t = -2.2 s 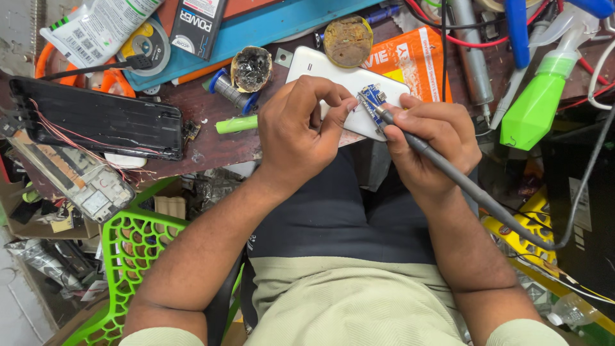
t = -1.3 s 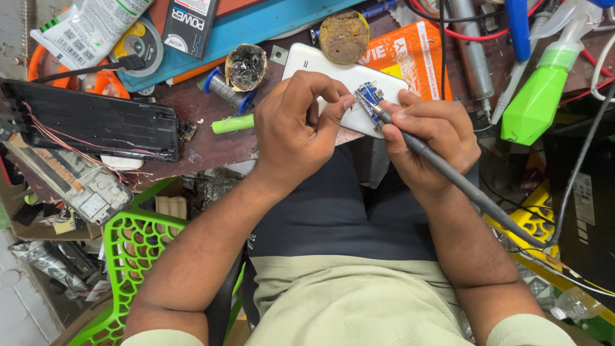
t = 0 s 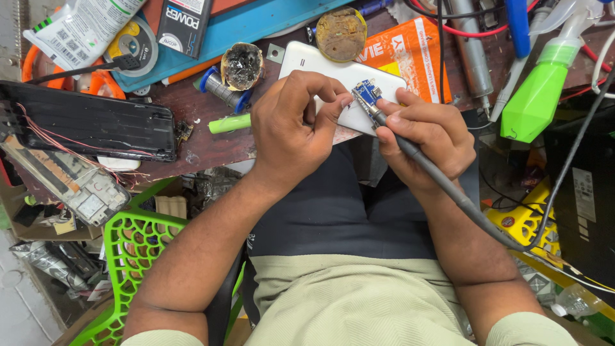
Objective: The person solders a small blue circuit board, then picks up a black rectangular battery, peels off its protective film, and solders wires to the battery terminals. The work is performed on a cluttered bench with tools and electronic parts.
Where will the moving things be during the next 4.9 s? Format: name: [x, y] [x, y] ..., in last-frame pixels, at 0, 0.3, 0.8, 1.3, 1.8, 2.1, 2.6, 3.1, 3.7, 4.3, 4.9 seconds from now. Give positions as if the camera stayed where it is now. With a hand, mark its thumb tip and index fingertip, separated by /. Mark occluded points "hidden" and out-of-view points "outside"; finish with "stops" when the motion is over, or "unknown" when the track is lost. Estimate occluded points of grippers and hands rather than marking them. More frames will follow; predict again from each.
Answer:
grey soldering iron: [421, 160] [428, 152] [441, 144] [447, 149] [448, 151] [448, 165] [463, 206] [495, 204] [506, 203] [583, 208] [526, 252]
small blue circuit board: [368, 98] [368, 98] [368, 98] [368, 98] [368, 98] [368, 98] [368, 98] [368, 98] [368, 98] [417, 132] [413, 151]
left hand: [350, 95]/[327, 99] [358, 88]/[336, 93] [367, 84]/[343, 86] [374, 84]/[352, 88] [378, 89]/[353, 91] [382, 103]/[357, 101] [361, 130]/[331, 126] [402, 128]/[372, 123] [410, 125]/[385, 118] [399, 143]/[399, 133] [396, 217]/[387, 209]
right hand: [375, 126]/[393, 121] [384, 120]/[402, 113] [395, 122]/[418, 105] [399, 120]/[419, 112] [403, 120]/[423, 112] [407, 137]/[429, 127] [401, 167]/[426, 152] [434, 161]/[456, 153] [447, 162]/[472, 149] [518, 158]/[552, 163] [422, 208]/[508, 244]

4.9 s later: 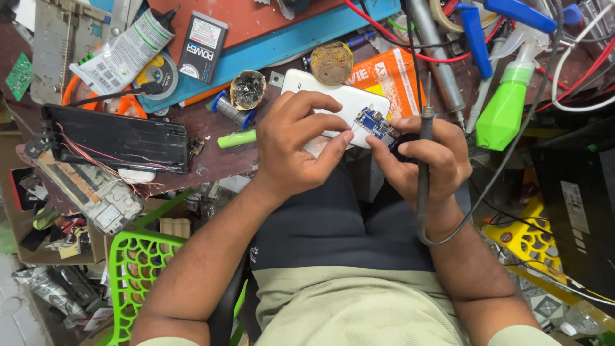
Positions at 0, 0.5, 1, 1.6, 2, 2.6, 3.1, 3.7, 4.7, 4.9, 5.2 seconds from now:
grey soldering iron: [425, 154] [421, 186] [413, 238] outside hidden hidden hidden hidden hidden hidden hidden
small blue circuit board: [376, 124] [366, 146] [356, 184] [350, 222] [316, 109] [289, 71] [287, 79] [282, 90] [283, 71] [284, 78] [279, 76]
left hand: [348, 136]/[341, 128] [331, 168]/[321, 160] [315, 209]/[309, 204] [347, 286]/[336, 279] [294, 150]/[285, 145] [277, 102]/[270, 98] [273, 80]/[263, 74] [255, 118]/[246, 112] [264, 106]/[247, 96] [259, 109]/[244, 102] [255, 108]/[240, 100]
right hand: [368, 139]/[410, 144] [358, 163]/[405, 176] [347, 210]/[398, 231] outside unknown

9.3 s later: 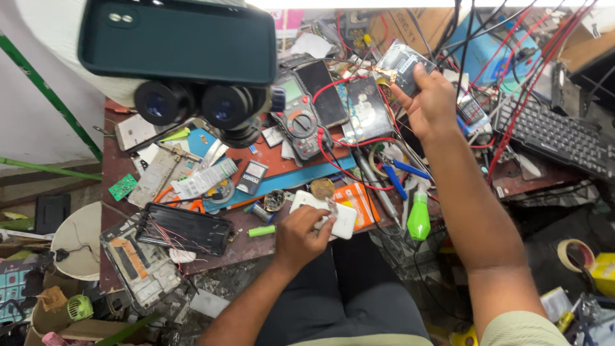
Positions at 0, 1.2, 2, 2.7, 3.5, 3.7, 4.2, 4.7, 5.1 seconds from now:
small blue circuit board: [332, 208] hidden [327, 222] stops
black rectangular battery with blue label: [407, 67] [404, 117] [412, 175] [351, 260] [370, 259] [412, 247] [388, 269] [373, 283] [375, 283]
left hand: [333, 218]/[326, 215] [387, 118]/[387, 110] [330, 78]/[322, 86] [338, 258]/[337, 242] [327, 263]/[327, 264] [329, 258]/[315, 277] [373, 294]/[351, 285] [381, 316]/[357, 273] [378, 299]/[365, 280]
right hand: [418, 62]/[411, 65] [423, 130]/[422, 127] [424, 184]/[426, 195] [362, 254]/[352, 246] [386, 249]/[372, 251] [427, 243]/[414, 239] [401, 264]/[391, 264] [390, 282]/[376, 268] [393, 282]/[377, 271]

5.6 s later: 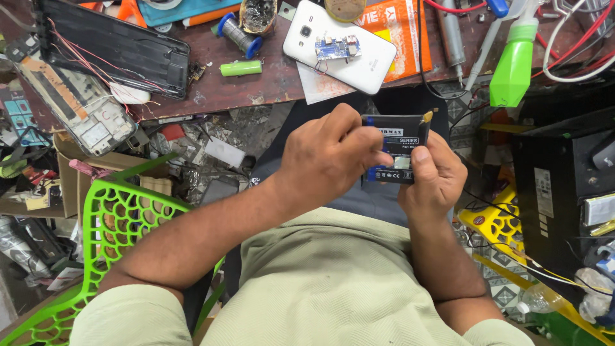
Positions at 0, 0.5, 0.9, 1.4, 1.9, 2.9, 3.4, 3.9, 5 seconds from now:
black rectangular battery with blue label: [395, 148] [392, 149] [396, 148] [391, 147] [396, 153] [380, 154] [413, 143] [386, 143] [395, 147]
left hand: [391, 161]/[376, 144] [382, 152]/[387, 142] [389, 162]/[388, 138] [368, 145]/[379, 133] [371, 152]/[372, 138] [367, 156]/[368, 144] [384, 184]/[372, 145] [367, 155]/[359, 96] [370, 155]/[376, 125]
right hand: [420, 150]/[409, 132] [418, 152]/[400, 138] [424, 149]/[409, 132] [409, 147]/[399, 147] [417, 152]/[408, 143] [385, 165]/[388, 148] [444, 145]/[424, 129] [393, 166]/[392, 154] [402, 161]/[395, 147]

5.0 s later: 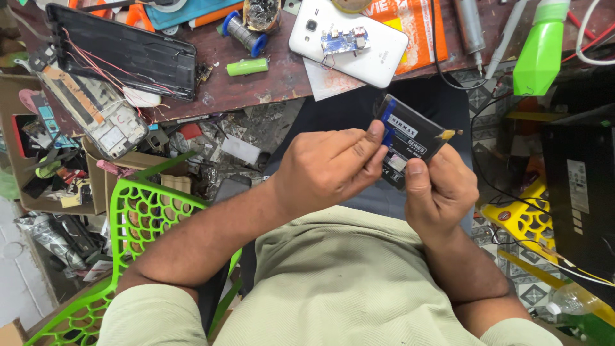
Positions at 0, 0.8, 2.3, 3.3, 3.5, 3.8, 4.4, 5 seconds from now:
black rectangular battery with blue label: [407, 142] [403, 136] [348, 166] [406, 147] [407, 148] [407, 147] [410, 150] [414, 141]
left hand: [381, 151]/[386, 121] [377, 143]/[372, 129] [303, 80]/[304, 78] [377, 141]/[379, 100] [376, 143]/[376, 108] [378, 140]/[375, 114] [380, 140]/[381, 117] [376, 143]/[381, 130]
right hand: [415, 157]/[407, 142] [404, 154]/[402, 153] [356, 173]/[362, 165] [407, 149]/[410, 142] [410, 148]/[414, 141] [415, 150]/[411, 148] [418, 150]/[417, 152] [419, 142]/[420, 143]

